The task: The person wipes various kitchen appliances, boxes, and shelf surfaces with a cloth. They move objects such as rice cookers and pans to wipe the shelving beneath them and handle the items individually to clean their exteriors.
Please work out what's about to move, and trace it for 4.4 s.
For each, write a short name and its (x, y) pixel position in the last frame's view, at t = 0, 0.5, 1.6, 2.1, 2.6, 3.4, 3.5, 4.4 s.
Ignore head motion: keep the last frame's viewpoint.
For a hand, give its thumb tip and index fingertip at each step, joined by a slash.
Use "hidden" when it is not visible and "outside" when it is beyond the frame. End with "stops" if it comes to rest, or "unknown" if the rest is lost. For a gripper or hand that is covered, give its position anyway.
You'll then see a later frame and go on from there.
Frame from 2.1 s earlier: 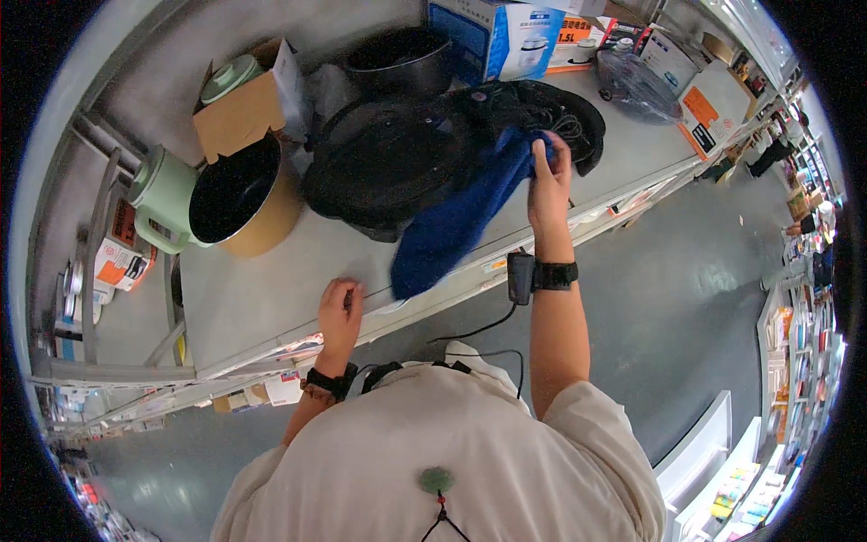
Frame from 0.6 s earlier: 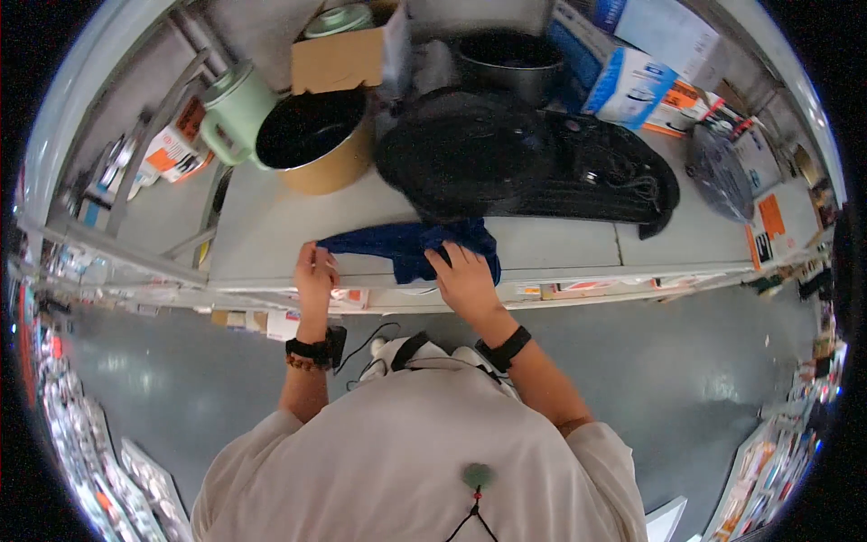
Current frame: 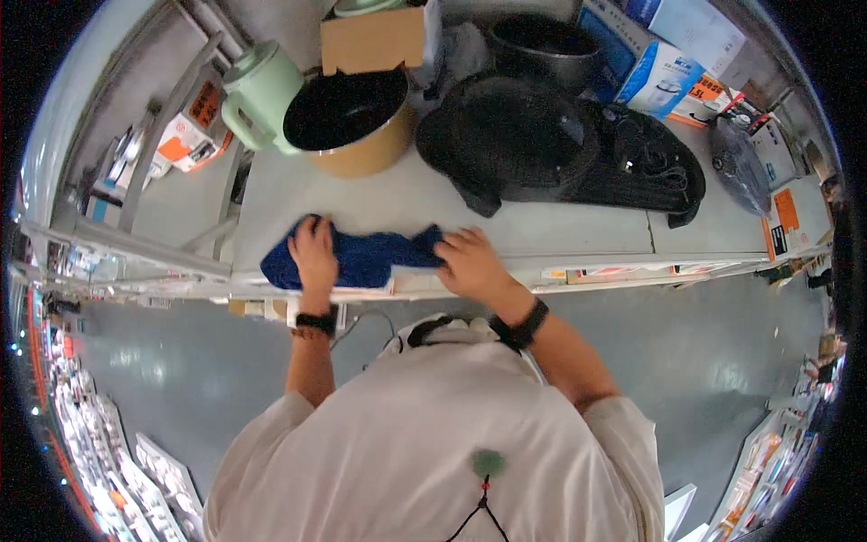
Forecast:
dark blue cloth: (359, 257) (474, 253) (80, 152) (671, 69) (653, 3) outside outside outside
left hand: (324, 236)/(323, 219) (483, 275)/(491, 243) unknown
right hand: (445, 267)/(439, 255) (545, 259)/(559, 244) unknown

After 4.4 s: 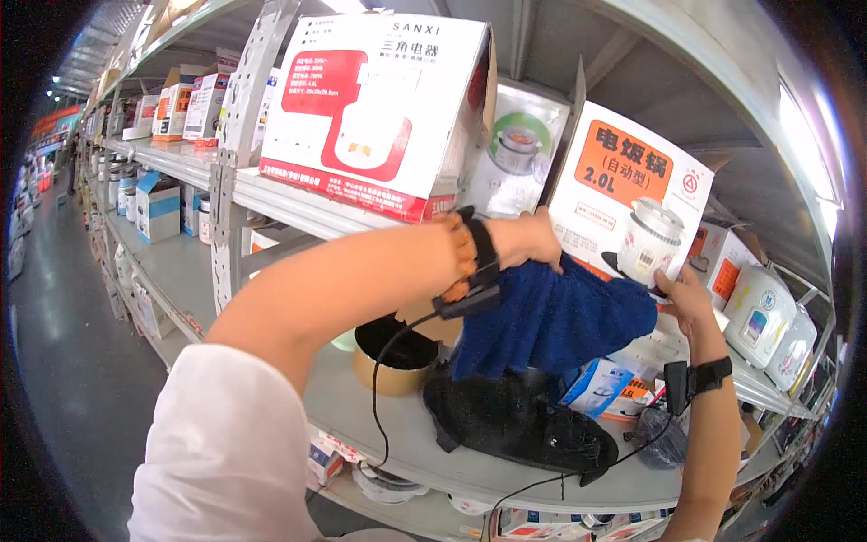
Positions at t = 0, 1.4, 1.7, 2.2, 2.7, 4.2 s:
dark blue cloth: (549, 314) (484, 390) (556, 321) (504, 442) (419, 325) (586, 416)
white and orange 2.0L rice cooker box: (630, 196) (600, 194) (608, 202) (642, 190) (546, 172) (604, 224)
left hand: (557, 279)/(541, 216) (625, 310)/(615, 229) (559, 223)/(530, 195) (605, 311)/(599, 234) (456, 215)/(466, 161) (610, 326)/(617, 298)
right hand: (655, 271)/(658, 260) (645, 273)/(652, 246) (657, 276)/(661, 256) (729, 307)/(718, 290) (605, 217)/(606, 212) (564, 466)/(561, 450)

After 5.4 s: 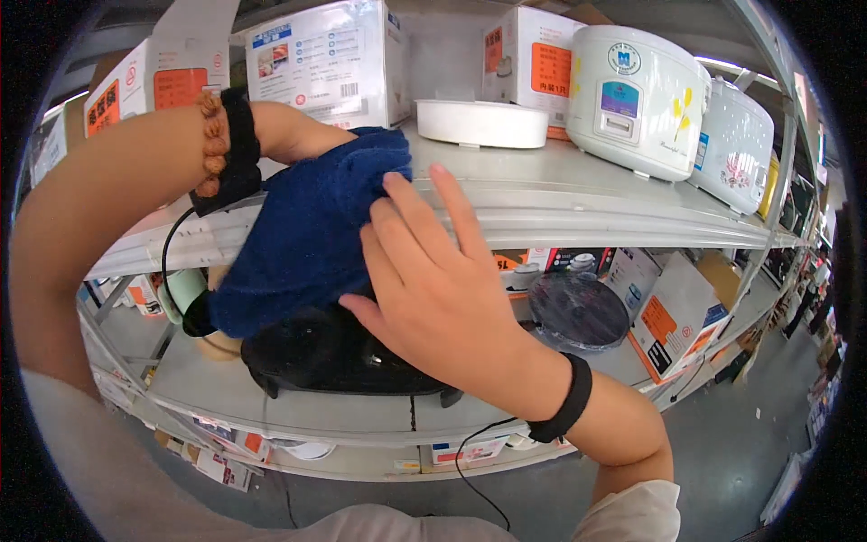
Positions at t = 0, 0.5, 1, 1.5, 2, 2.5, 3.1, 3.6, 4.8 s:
dark blue cloth: (312, 230) (356, 214) (350, 260) (409, 459) (364, 424) (480, 422) (515, 415) (492, 391) (498, 377)
left hand: (350, 164)/(348, 176) (248, 174)/(257, 174) (291, 196)/(283, 172) (336, 463)/(335, 456) (327, 422)/(325, 409) (443, 438)/(452, 418) (471, 446)/(477, 423) (479, 436)/(479, 414) (509, 416)/(505, 397)
right hand: (368, 301)/(366, 241) (471, 217)/(444, 175) (446, 219)/(439, 162) (455, 445)/(453, 422) (377, 435)/(379, 416) (536, 408)/(547, 402) (554, 407)/(568, 389) (481, 396)/(481, 381) (472, 333)/(468, 321)

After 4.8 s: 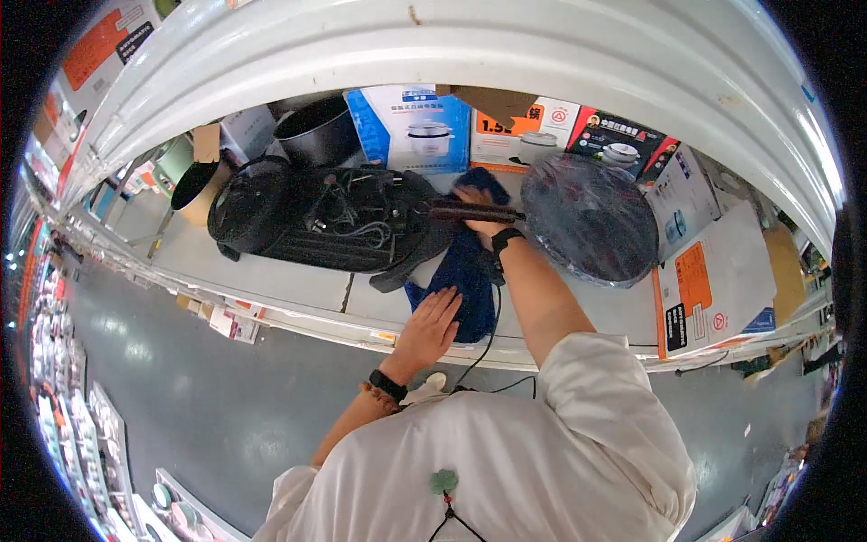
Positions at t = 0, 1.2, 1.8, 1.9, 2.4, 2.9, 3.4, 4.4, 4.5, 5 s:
dark blue cloth: (463, 268) (564, 332) (549, 347) (589, 349) (712, 325) (700, 330) (726, 332) (723, 346) (735, 331) (718, 328)
white, orange and blue box with open flaps: (715, 287) (715, 287) (715, 287) (715, 287) (721, 297) (719, 288) (743, 280) (758, 297) (758, 297) (708, 285)
left hand: (453, 323)/(455, 298) (524, 354)/(539, 333) (521, 349)/(536, 330) (529, 352)/(542, 331) (597, 386)/(615, 359) (629, 373)/(650, 342) (723, 345)/(743, 328) (674, 387)/(689, 361) (681, 389)/(697, 355) (668, 379)/(688, 365)
right hand: (452, 207)/(452, 191) (602, 311)/(616, 295) (599, 360)/(592, 349) (658, 362)/(666, 347) (717, 293)/(729, 289) (758, 304)/(759, 299) (744, 315)/(746, 301) (745, 337)/(748, 329) (770, 300)/(771, 297) (719, 258)/(721, 241)

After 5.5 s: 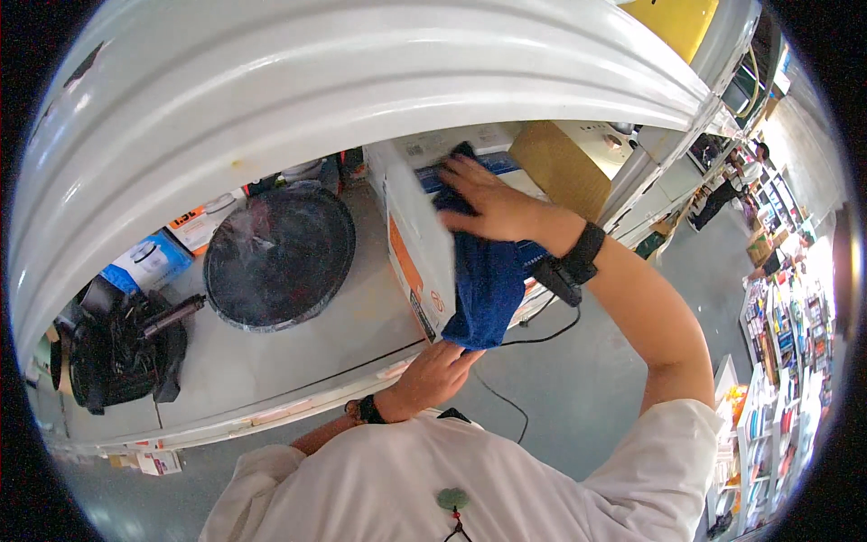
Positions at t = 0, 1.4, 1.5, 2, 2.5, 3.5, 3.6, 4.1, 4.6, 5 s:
dark blue cloth: (485, 271) (495, 266) (494, 277) (497, 291) (466, 292) (497, 264) (493, 257) (494, 254) (488, 253) (489, 235)
white, orange and blue box with open flaps: (467, 251) (467, 251) (467, 251) (467, 251) (493, 247) (477, 244) (477, 244) (478, 240) stops
left hand: (464, 369)/(480, 345) (431, 343)/(420, 293) (428, 341)/(416, 291) (406, 340)/(407, 296) (441, 233)/(450, 184) (458, 273)/(475, 242) (463, 274)/(480, 244) (473, 303)/(476, 270) (480, 301)/(483, 264) (482, 300)/(470, 261)
right hand: (445, 220)/(445, 171) (487, 204)/(490, 183) (455, 210)/(443, 188) (505, 197)/(510, 187) (605, 303)/(618, 269) (568, 187)/(575, 197) (548, 168)/(568, 166) (520, 159)/(530, 158) (499, 190)/(510, 168) (519, 160)/(495, 147)

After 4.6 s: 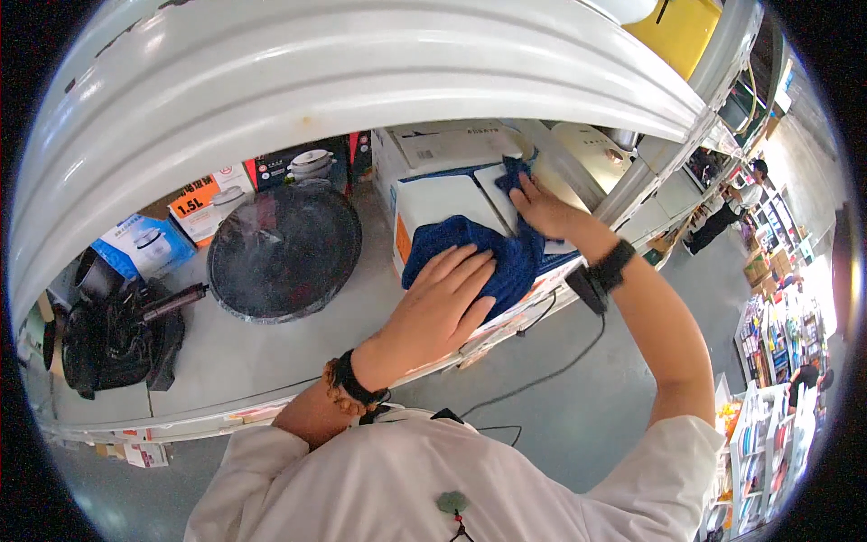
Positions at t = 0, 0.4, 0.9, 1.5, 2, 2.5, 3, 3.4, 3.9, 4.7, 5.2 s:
dark blue cloth: (494, 257) (497, 240) (479, 237) (474, 238) (484, 238) (473, 235) (473, 223) (453, 205) (447, 204) (450, 205) (410, 208)
white, orange and blue box with open flaps: (484, 244) (484, 239) (479, 242) (476, 242) (483, 242) (476, 246) (470, 238) (472, 246) (469, 244) (470, 245) (460, 254)
left hand: (487, 302)/(491, 266) (489, 301)/(479, 262) (474, 271)/(472, 233) (466, 275)/(465, 239) (469, 278)/(469, 243) (464, 279)/(466, 244) (454, 268)/(449, 226) (468, 279)/(464, 239) (463, 277)/(461, 238) (468, 275)/(469, 240) (365, 274)/(363, 265)
right hand: (507, 198)/(519, 178) (529, 170)/(506, 156) (434, 139)/(440, 112) (433, 149)/(439, 143) (471, 144)/(470, 142) (437, 157)/(442, 142) (512, 76)/(509, 53) (472, 100)/(463, 81) (465, 118)/(452, 100) (438, 154)/(421, 144) (425, 94)/(407, 82)

